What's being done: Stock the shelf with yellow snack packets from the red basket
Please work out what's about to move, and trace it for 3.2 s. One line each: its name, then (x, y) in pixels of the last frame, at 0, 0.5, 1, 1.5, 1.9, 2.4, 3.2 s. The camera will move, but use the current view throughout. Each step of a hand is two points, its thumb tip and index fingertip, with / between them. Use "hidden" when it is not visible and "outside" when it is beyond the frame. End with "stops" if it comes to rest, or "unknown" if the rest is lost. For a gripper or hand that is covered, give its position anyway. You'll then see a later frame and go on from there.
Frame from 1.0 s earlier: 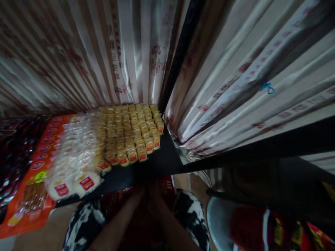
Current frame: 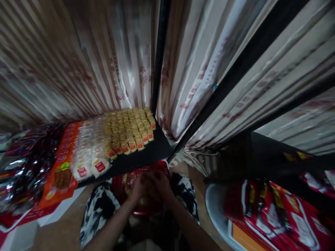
yellow snack packet: hidden (149, 179) (153, 178) (152, 171) (157, 146) (159, 124) (157, 128)
left hand: (148, 181)/(149, 175) (148, 176)/(144, 171) (149, 178)/(151, 174) (149, 169)/(147, 163) (152, 146)/(155, 138) (152, 125)/(158, 119) (153, 129)/(159, 126)
right hand: (150, 174)/(151, 174) (154, 178)/(150, 176) (156, 181)/(156, 175) (157, 175)/(156, 172) (159, 151)/(158, 143) (162, 131)/(162, 125) (158, 131)/(157, 125)

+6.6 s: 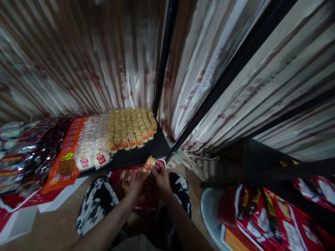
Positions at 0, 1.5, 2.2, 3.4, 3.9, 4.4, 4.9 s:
yellow snack packet: (149, 165) (157, 127) stops
yellow snack packet: hidden hidden hidden hidden hidden (139, 180) (142, 166)
right hand: (151, 166)/(153, 162) (159, 136)/(160, 130) (158, 136)/(158, 129) (140, 183)/(139, 178) (140, 179)/(139, 176) (142, 182)/(139, 177) (153, 164)/(149, 161)

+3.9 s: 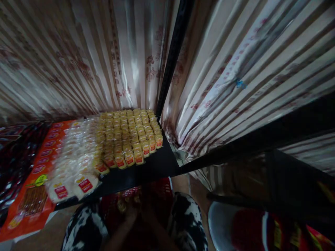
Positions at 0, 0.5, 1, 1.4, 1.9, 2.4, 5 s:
yellow snack packet: hidden (137, 206) (141, 199) (146, 139) (158, 109) (159, 112) hidden
right hand: (138, 201)/(138, 194) (140, 210)/(138, 201) (157, 199)/(151, 190) (166, 141)/(166, 134) (160, 128)/(162, 123) (160, 129)/(160, 123) (118, 216)/(117, 205)

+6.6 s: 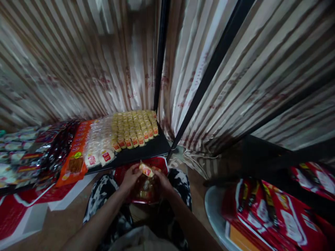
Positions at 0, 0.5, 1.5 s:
yellow snack packet: (147, 170) (148, 151) hidden
left hand: (143, 170)/(141, 165) (147, 147)/(144, 146) unknown
right hand: (152, 170)/(149, 173) (154, 151)/(151, 151) (156, 132)/(161, 127)

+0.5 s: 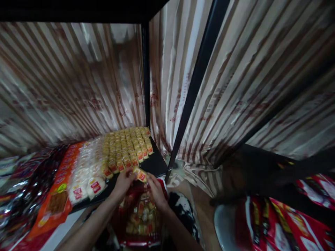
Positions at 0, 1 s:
right hand: (148, 175)/(145, 174) (149, 151)/(154, 144)

